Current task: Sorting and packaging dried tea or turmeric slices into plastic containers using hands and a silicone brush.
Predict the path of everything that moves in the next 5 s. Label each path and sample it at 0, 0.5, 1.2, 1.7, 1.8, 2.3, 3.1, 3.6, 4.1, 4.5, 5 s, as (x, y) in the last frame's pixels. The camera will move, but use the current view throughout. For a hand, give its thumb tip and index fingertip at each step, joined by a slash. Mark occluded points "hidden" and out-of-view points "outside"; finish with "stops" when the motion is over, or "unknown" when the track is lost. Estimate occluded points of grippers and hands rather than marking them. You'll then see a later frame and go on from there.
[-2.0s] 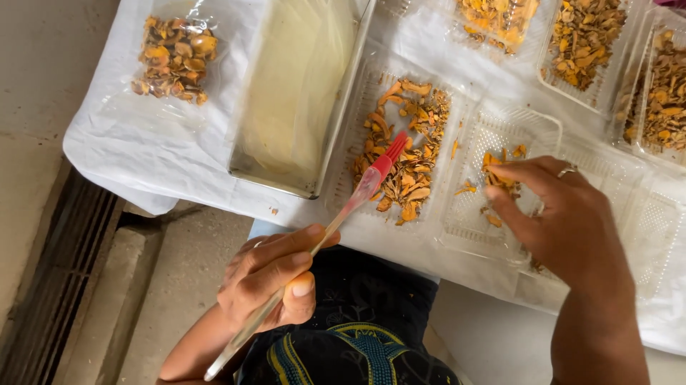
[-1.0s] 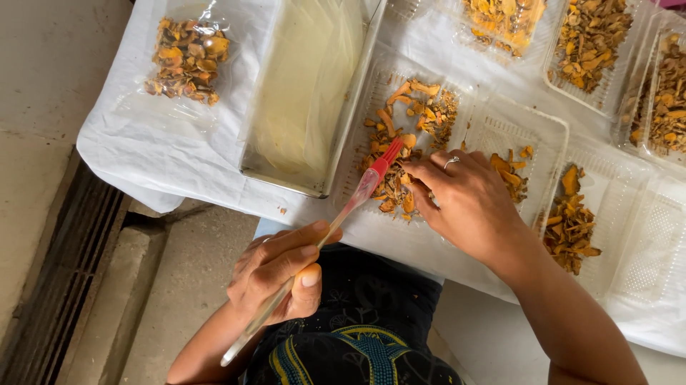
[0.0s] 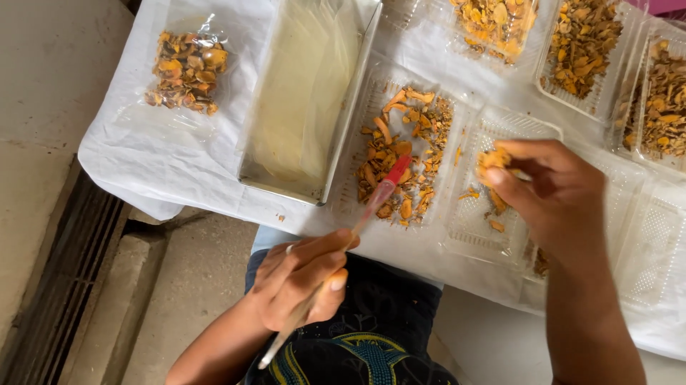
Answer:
red silicone brush with clear handle: (349, 238) (330, 236) (328, 241) (357, 234) (364, 225) (346, 234) (309, 234) (311, 233) (366, 239) (365, 222) (333, 224)
pinch of dried turmeric slices: hidden hidden (414, 159) (432, 153) (433, 152) (453, 149) hidden hidden hidden hidden hidden
pinch of dried turmeric slices: hidden hidden hidden hidden hidden hidden hidden hidden (449, 143) (455, 161) (499, 194)
left hand: (342, 278)/(338, 259) (312, 287)/(309, 266) (314, 284)/(311, 264) (340, 268)/(340, 250) (349, 257)/(350, 241) (338, 256)/(340, 241) (287, 288)/(283, 266) (291, 277)/(290, 256) (338, 273)/(342, 253) (353, 254)/(352, 239) (317, 255)/(319, 236)
right hand: (491, 174)/(497, 148) (421, 192)/(424, 138) (411, 178)/(413, 154) (435, 177)/(431, 145) (432, 177)/(427, 146) (451, 174)/(449, 149) (395, 206)/(389, 144) (391, 187)/(393, 167) (461, 161)/(460, 143) (463, 162)/(460, 146) (511, 213)/(506, 195)

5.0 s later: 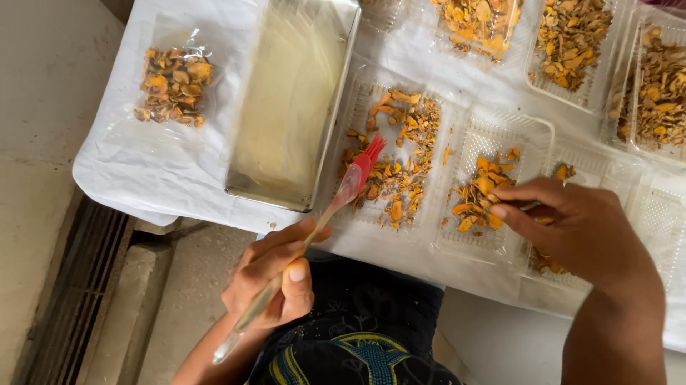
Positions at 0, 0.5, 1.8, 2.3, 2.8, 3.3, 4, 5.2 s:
red silicone brush with clear handle: (313, 234) (284, 244) (348, 244) (319, 233) (311, 232) (304, 228) (306, 241) (360, 230)
pinch of dried turmeric slices: hidden hidden (429, 144) (486, 201) hidden hidden hidden hidden
pinch of dried turmeric slices: hidden hidden hidden hidden hidden hidden (390, 175) (438, 131)
left hand: (297, 266)/(299, 247) (269, 294)/(261, 274) (332, 287)/(329, 268) (314, 257)/(319, 238) (309, 253)/(308, 237) (301, 251)/(299, 235) (297, 283)/(291, 262) (341, 266)/(340, 248)
right hand: (500, 214)/(495, 195) (388, 203)/(376, 163) (435, 161)/(432, 137) (492, 214)/(480, 189) (398, 150)/(411, 83) (386, 148)/(388, 109) (391, 192)/(387, 153) (445, 148)/(434, 121)

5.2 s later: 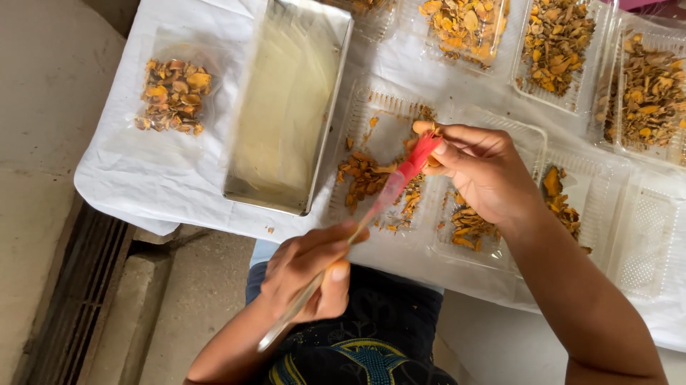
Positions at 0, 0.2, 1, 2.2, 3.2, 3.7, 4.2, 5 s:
red silicone brush with clear handle: (354, 236) (335, 243) (306, 244) (313, 235) (349, 236) (316, 235) (294, 241) (276, 244)
pinch of dried turmeric slices: (429, 139) (420, 152) (482, 192) hidden hidden hidden hidden hidden
pinch of dried turmeric slices: hidden hidden hidden hidden (430, 155) (477, 178) hidden hidden
left hand: (335, 272)/(335, 254) (320, 285)/(317, 264) (294, 275)/(291, 258) (300, 269)/(296, 247) (338, 258)/(339, 244) (305, 260)/(303, 244) (279, 281)/(277, 263) (260, 291)/(254, 272)
right hand: (436, 155)/(425, 130) (424, 163)/(414, 138) (487, 210)/(478, 179) (423, 194)/(421, 148) (433, 167)/(431, 150) (480, 195)/(478, 182) (430, 194)/(428, 155) (337, 200)/(357, 119)

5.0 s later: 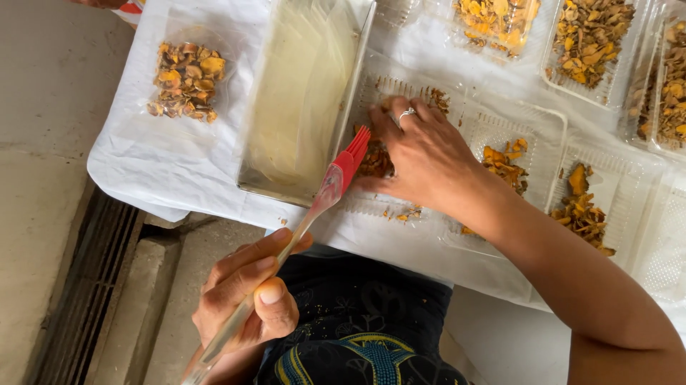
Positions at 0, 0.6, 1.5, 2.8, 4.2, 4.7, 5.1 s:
red silicone brush with clear handle: (294, 240) (302, 243) (337, 242) (283, 248) (291, 253) stops
pinch of dried turmeric slices: (375, 158) (378, 170) (444, 139) hidden hidden hidden hidden
pinch of dried turmeric slices: hidden hidden hidden hidden (383, 177) (383, 177) (382, 192)
left hand: (277, 288)/(271, 268) (286, 286)/(282, 266) (330, 266)/(325, 249) (267, 299)/(259, 276) (272, 308)/(265, 283) stops
right hand: (353, 194)/(376, 109) (412, 169)/(389, 158) (455, 151)/(453, 128) (360, 154)/(365, 153) (408, 211)/(400, 164) (392, 187)/(380, 156) (380, 183)/(387, 177)

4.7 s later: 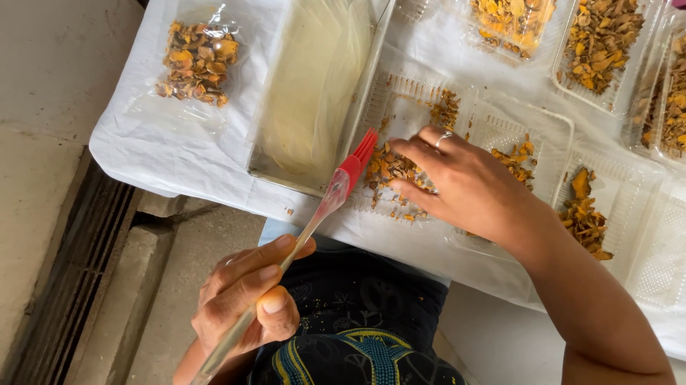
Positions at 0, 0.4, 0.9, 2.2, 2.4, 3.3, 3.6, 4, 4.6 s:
red silicone brush with clear handle: (299, 243) (299, 243) (300, 246) (335, 239) (338, 239) (447, 161) (459, 168) (418, 212) (395, 241)
pinch of dried turmeric slices: (391, 169) (391, 188) (386, 190) (498, 189) (497, 190) hidden hidden hidden hidden
left hand: (279, 297)/(273, 274) (278, 298)/(272, 273) (281, 298)/(274, 274) (322, 277)/(320, 258) (328, 268)/(324, 250) (480, 177)/(446, 164) (503, 178)/(467, 157) (453, 223)/(425, 206) (400, 249)/(395, 235)
right hand: (401, 183)/(391, 151) (388, 179)/(396, 172) (426, 192)/(391, 177) (517, 207)/(512, 184) (524, 211)/(523, 179) (483, 229)/(473, 210) (484, 228)/(476, 213) (494, 229)/(481, 211) (485, 231)/(473, 219)

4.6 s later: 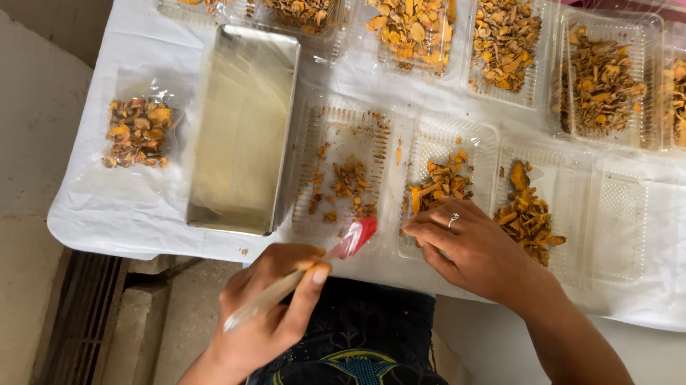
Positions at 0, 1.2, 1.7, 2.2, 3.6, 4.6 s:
red silicone brush with clear handle: (311, 267) (310, 235) (275, 273) (194, 283) (187, 293) (288, 267)
pinch of dried turmeric slices: hidden (336, 175) (336, 175) (336, 175) (333, 187) (375, 149)
left hand: (315, 274)/(313, 262) (319, 235)/(317, 231) (287, 274)/(289, 267) (174, 319)/(177, 300) (155, 331)/(152, 316) (291, 291)/(280, 278)
right hand: (420, 240)/(407, 231) (412, 268)/(408, 251) (395, 223)/(387, 214) (334, 234)/(337, 141) (372, 188)/(326, 180) (382, 153)/(379, 140)

